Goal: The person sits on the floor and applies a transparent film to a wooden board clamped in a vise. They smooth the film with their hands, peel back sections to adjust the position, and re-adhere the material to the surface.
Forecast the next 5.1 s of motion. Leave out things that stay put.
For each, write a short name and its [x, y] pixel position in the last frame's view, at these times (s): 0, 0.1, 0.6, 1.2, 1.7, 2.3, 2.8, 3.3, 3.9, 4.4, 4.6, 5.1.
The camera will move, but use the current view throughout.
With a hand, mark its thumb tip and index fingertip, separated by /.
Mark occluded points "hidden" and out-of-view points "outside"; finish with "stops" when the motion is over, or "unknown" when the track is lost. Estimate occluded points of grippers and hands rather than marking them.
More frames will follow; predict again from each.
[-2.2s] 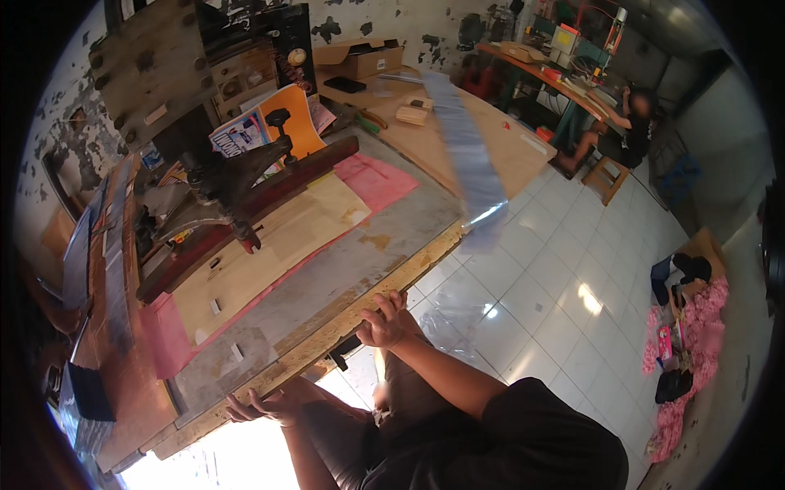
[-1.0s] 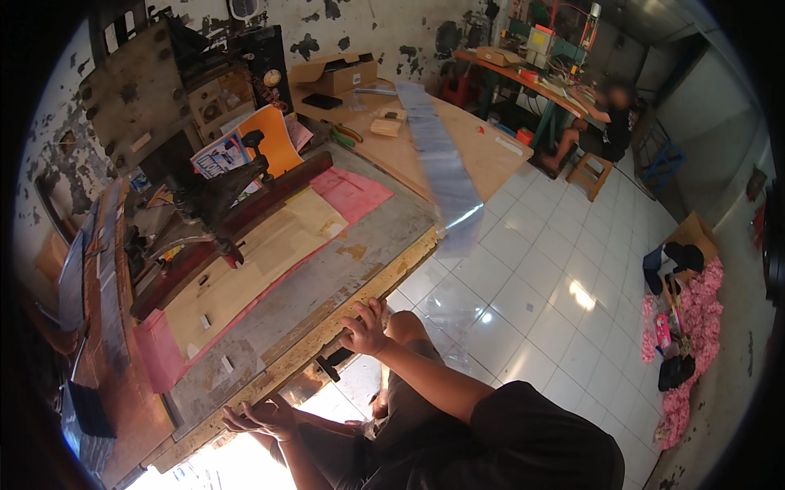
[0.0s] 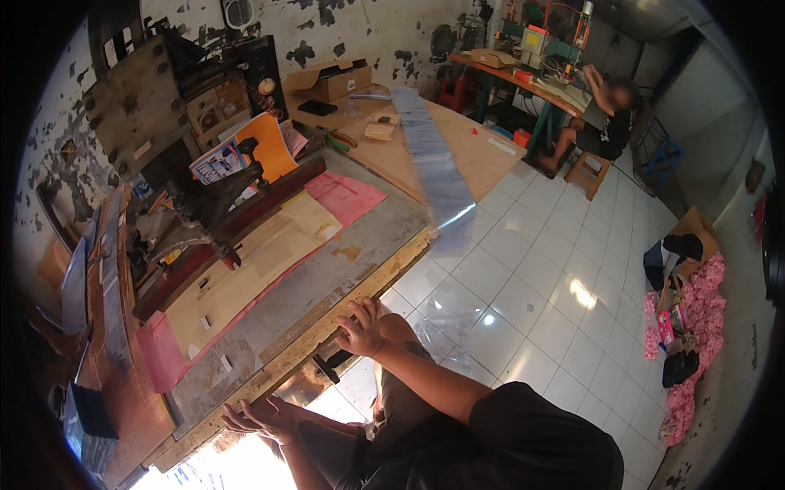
left hand: [263, 394]/[238, 399] [263, 394]/[238, 399] [263, 395]/[238, 399] [263, 397]/[241, 399] [271, 404]/[245, 402] [315, 484]/[324, 471] [359, 465]/[349, 444] [288, 468]/[267, 458] outside unknown
right hand: [335, 329]/[331, 317] [334, 329]/[330, 317] [334, 329]/[330, 317] [340, 335]/[337, 315] [449, 292]/[398, 281] [455, 382]/[443, 384] [408, 368]/[395, 359] [407, 317]/[409, 308] [436, 354]/[433, 342] [427, 348]/[419, 328] [421, 347]/[412, 327] [385, 286]/[383, 254]

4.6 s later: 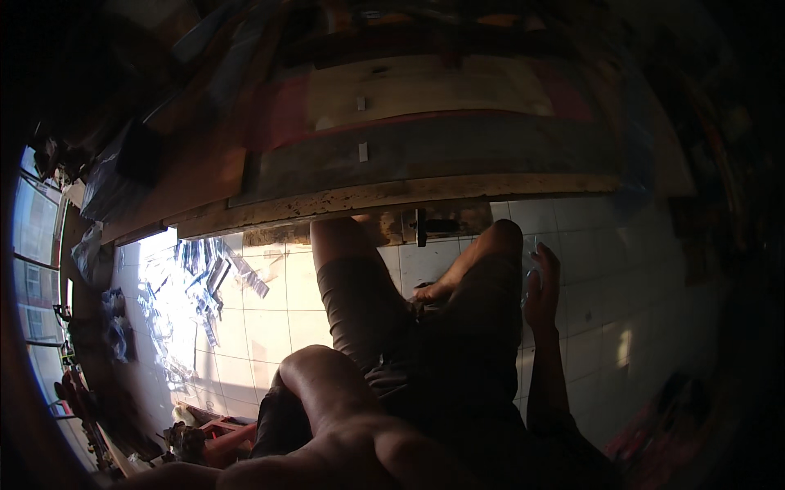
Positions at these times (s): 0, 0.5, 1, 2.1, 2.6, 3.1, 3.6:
long transparent plastic film strip: [255, 37] [255, 37] [255, 37] [203, 56] [174, 224] [275, 352] [304, 393]
right hand: [535, 270]/[539, 246] [562, 192]/[574, 165] [554, 196]/[560, 160] [549, 197]/[553, 168] stops

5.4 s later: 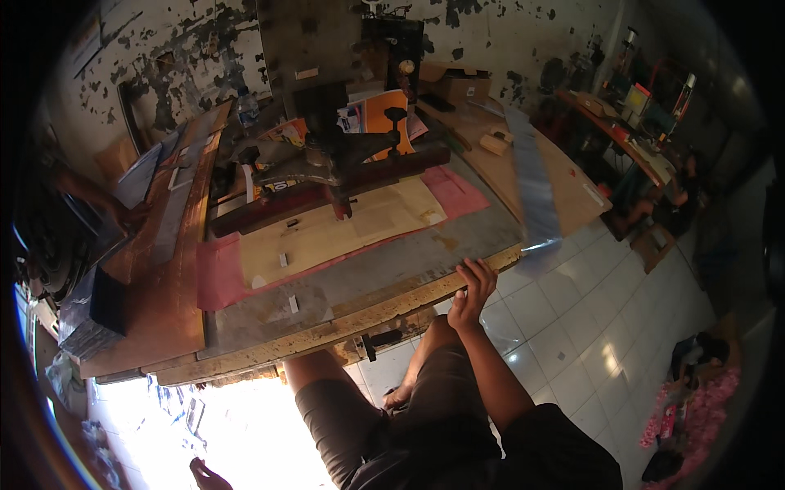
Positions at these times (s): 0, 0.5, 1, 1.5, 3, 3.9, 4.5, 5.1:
long transparent plastic film strip: hidden hidden hidden hidden hidden [376, 344] [493, 404] [484, 415]
left hand: [214, 458]/[212, 455] [232, 469]/[231, 465] [269, 474]/[275, 475] [308, 482]/[314, 479] [264, 448]/[269, 443] [325, 412]/[294, 377] [384, 454]/[383, 451] [416, 465]/[409, 434]
right hand: [460, 291]/[459, 268] [458, 290]/[458, 268] [459, 290]/[460, 268] [459, 291]/[459, 267] [300, 463]/[276, 441] [405, 371]/[391, 370] [537, 331]/[514, 351] [596, 335]/[567, 356]

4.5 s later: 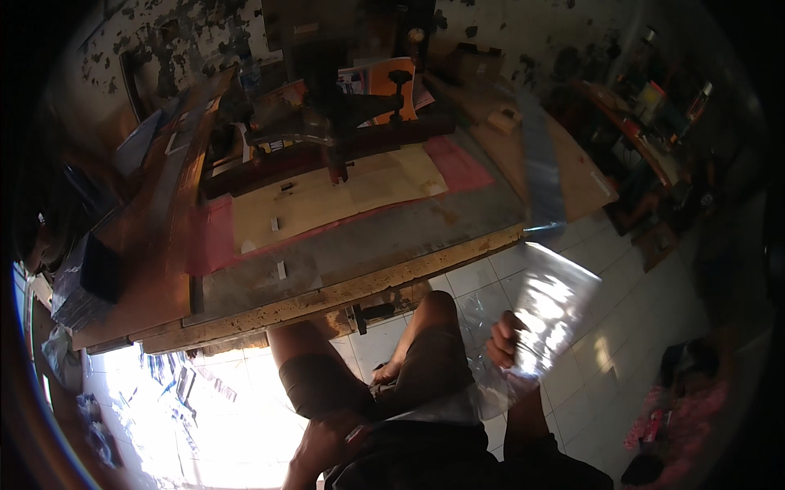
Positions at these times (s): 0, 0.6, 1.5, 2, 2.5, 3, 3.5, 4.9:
long transparent plastic film strip: [485, 390] [474, 401] [428, 395] [456, 376] [420, 390] [359, 350] [382, 374] [360, 341]
left hand: [368, 431]/[368, 428] [399, 445]/[396, 412] [385, 411]/[386, 392] [383, 407]/[380, 390] [391, 414]/[385, 381] [393, 387]/[384, 354] [387, 372]/[332, 314] [366, 391]/[365, 373]
right hand: [537, 318]/[511, 335] [597, 330]/[566, 348] [492, 315]/[482, 332] [597, 346]/[566, 363] [512, 306]/[491, 327] [399, 360]/[407, 313] [490, 307]/[456, 283] [363, 318]/[382, 266]

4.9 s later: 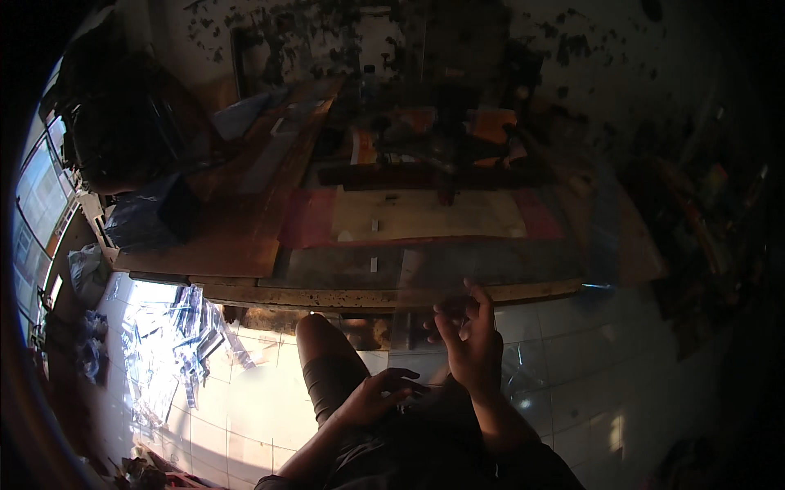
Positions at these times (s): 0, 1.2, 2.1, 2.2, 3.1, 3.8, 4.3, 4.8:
long transparent plastic film strip: [423, 343] [438, 350] [417, 395] [417, 405] [447, 440] [411, 320] [408, 312] [406, 307]
left hand: [409, 392]/[412, 377] [422, 408]/[418, 384] [408, 445]/[410, 405] [405, 466]/[403, 409] [416, 404]/[420, 391] [401, 351]/[400, 352] [403, 354]/[397, 344] [402, 348]/[393, 336]
right hand: [441, 318]/[464, 281] [453, 331]/[453, 324] [434, 401]/[434, 396] [437, 404]/[437, 401] [494, 487]/[486, 489] [407, 239]/[396, 224] [402, 253]/[401, 230] [402, 254]/[401, 229]

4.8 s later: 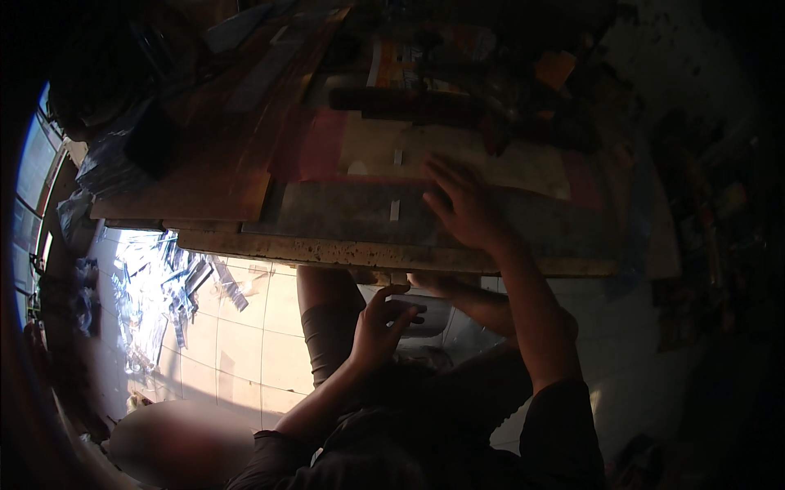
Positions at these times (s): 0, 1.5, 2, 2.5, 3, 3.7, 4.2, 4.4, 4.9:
left hand: [415, 311]/[406, 293] [411, 323]/[407, 304] [408, 326]/[389, 286] [416, 328]/[416, 298] [412, 323]/[413, 294] [415, 325]/[415, 296] stops

